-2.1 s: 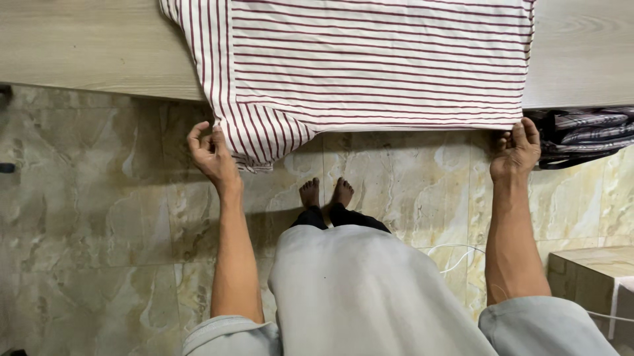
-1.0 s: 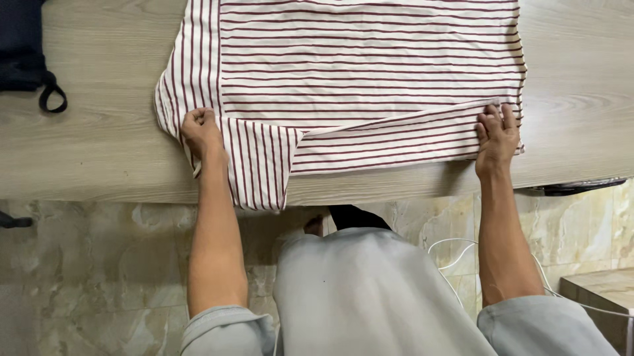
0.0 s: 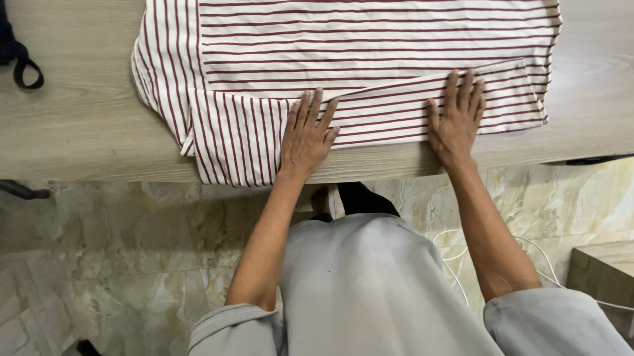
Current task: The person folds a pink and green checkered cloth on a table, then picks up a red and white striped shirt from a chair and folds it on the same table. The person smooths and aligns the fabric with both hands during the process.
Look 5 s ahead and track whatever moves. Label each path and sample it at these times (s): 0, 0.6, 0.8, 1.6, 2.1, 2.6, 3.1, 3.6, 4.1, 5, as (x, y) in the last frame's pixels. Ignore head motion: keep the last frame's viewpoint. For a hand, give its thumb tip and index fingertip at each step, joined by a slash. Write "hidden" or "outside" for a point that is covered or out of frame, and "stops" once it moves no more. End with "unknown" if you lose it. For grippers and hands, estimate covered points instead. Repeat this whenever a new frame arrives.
red and white striped shirt: (342, 59) (342, 59) (342, 59) (318, 105) (285, 118) (278, 151) (276, 160) (287, 158) (274, 166) (301, 133)
left hand: (339, 129)/(335, 100) (330, 139)/(331, 117) (287, 161)/(281, 153) (250, 185)/(242, 180) (226, 200)/(240, 183) (246, 226)/(253, 218) (238, 221)/(248, 215) (253, 223)/(253, 226) (265, 263)/(272, 252) (238, 215)/(232, 204)
right hand: (428, 100)/(455, 72) (497, 91)/(525, 74) (441, 117)/(457, 99) (283, 195)/(303, 175) (270, 219)/(271, 207) (283, 223)/(284, 214) (266, 260)/(270, 230) (260, 264)/(263, 261) (292, 241)/(284, 237) (283, 270)/(284, 262)

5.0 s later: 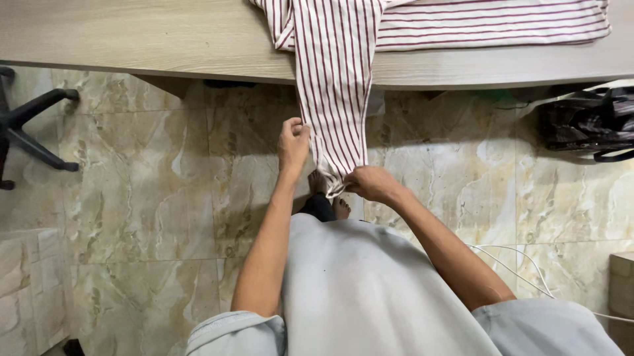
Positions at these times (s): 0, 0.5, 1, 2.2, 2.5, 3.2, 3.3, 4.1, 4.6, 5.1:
red and white striped shirt: (391, 20) outside outside outside outside outside outside outside outside outside
left hand: (306, 126)/(299, 120) (288, 56)/(287, 47) (308, 40)/(298, 20) outside outside outside outside (288, 3)/(273, 10) outside/(277, 13) outside
right hand: (348, 187)/(346, 183) outside (431, 27)/(427, 16) outside outside outside outside (610, 14)/(609, 17) (596, 3)/(594, 14) outside

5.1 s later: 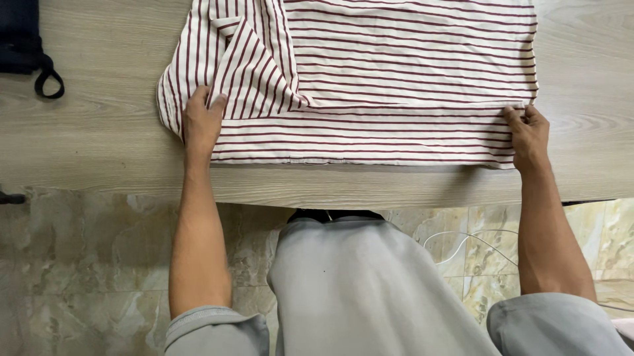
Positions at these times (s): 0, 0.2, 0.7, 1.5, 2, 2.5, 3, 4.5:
red and white striped shirt: (352, 77) (349, 77) (350, 81) (353, 95) stops
left hand: (223, 96)/(216, 92) (204, 94)/(205, 89) (204, 90)/(200, 82) (210, 90)/(198, 79) (339, 145)/(332, 115) (241, 141)/(218, 114) (371, 137)/(364, 106) (306, 170)/(298, 142)
right hand: (508, 108)/(506, 109) (521, 106)/(516, 110) (527, 104)/(522, 112) (521, 109)/(528, 114) (377, 141)/(397, 111) (490, 139)/(520, 123) (392, 133)/(407, 104) (346, 147)/(351, 122)

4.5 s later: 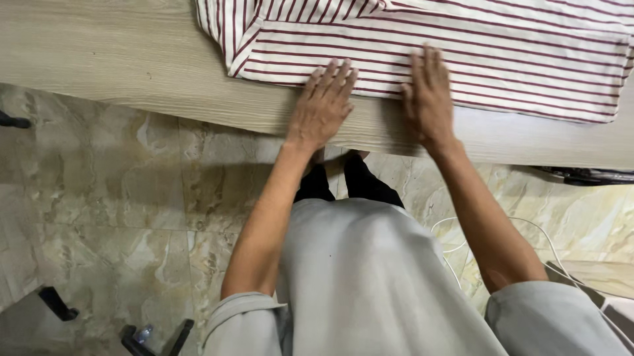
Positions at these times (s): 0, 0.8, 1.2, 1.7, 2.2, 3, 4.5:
red and white striped shirt: (416, 30) (416, 30) (416, 30) (416, 30) (416, 30) (416, 30) outside
left hand: (354, 105)/(352, 69) (260, 72)/(243, 39) (397, 74)/(412, 40) (429, 75)/(434, 37) (427, 76)/(433, 38) (378, 72)/(371, 36) (338, 46)/(335, 0)
right hand: (403, 83)/(415, 51) (510, 101)/(546, 88) (438, 65)/(464, 35) (527, 65)/(556, 35) (531, 66)/(571, 34) (502, 63)/(533, 29) outside

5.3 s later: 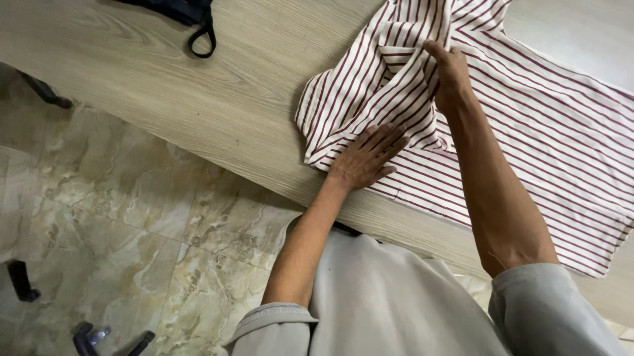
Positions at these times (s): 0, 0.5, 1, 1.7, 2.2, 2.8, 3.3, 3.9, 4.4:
red and white striped shirt: (471, 129) (471, 116) (482, 133) (482, 151) (489, 157) (478, 147) (467, 144) (459, 137) (468, 146)
left hand: (395, 170)/(405, 138) (396, 164)/(401, 129) (407, 159)/(406, 129) (407, 164)/(411, 150) (401, 162)/(400, 151) (393, 162)/(387, 156) (394, 170)/(386, 165) (391, 171)/(382, 163) (362, 141)/(359, 136)
right hand: (424, 49)/(436, 55) outside (512, 45)/(504, 37) (528, 192)/(520, 190) (628, 236)/(629, 214) outside (596, 237)/(598, 233) (602, 231)/(608, 226) (594, 230)/(608, 226)

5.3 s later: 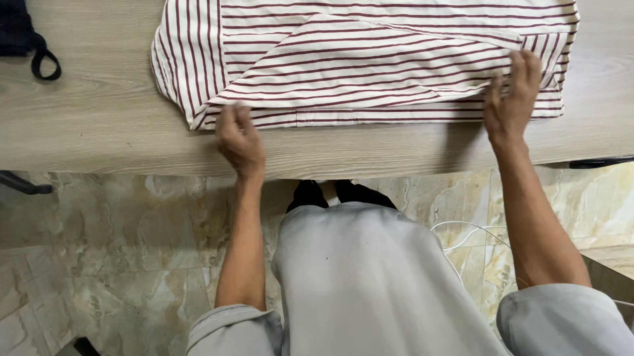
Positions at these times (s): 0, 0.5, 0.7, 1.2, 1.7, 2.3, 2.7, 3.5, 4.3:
left hand: (239, 106)/(247, 114) (321, 92)/(300, 55) (299, 87)/(273, 54) (322, 66)/(309, 29) (295, 58)/(281, 22) (330, 75)/(323, 42) (349, 89)/(341, 53) (362, 80)/(353, 45) (303, 81)/(286, 50)
right hand: (498, 73)/(512, 56) (449, 76)/(472, 42) (461, 73)/(486, 40) (492, 65)/(517, 36) (505, 56)/(525, 32) (402, 69)/(415, 38) (438, 73)/(458, 38) (502, 67)/(525, 40) (494, 58)/(502, 34)

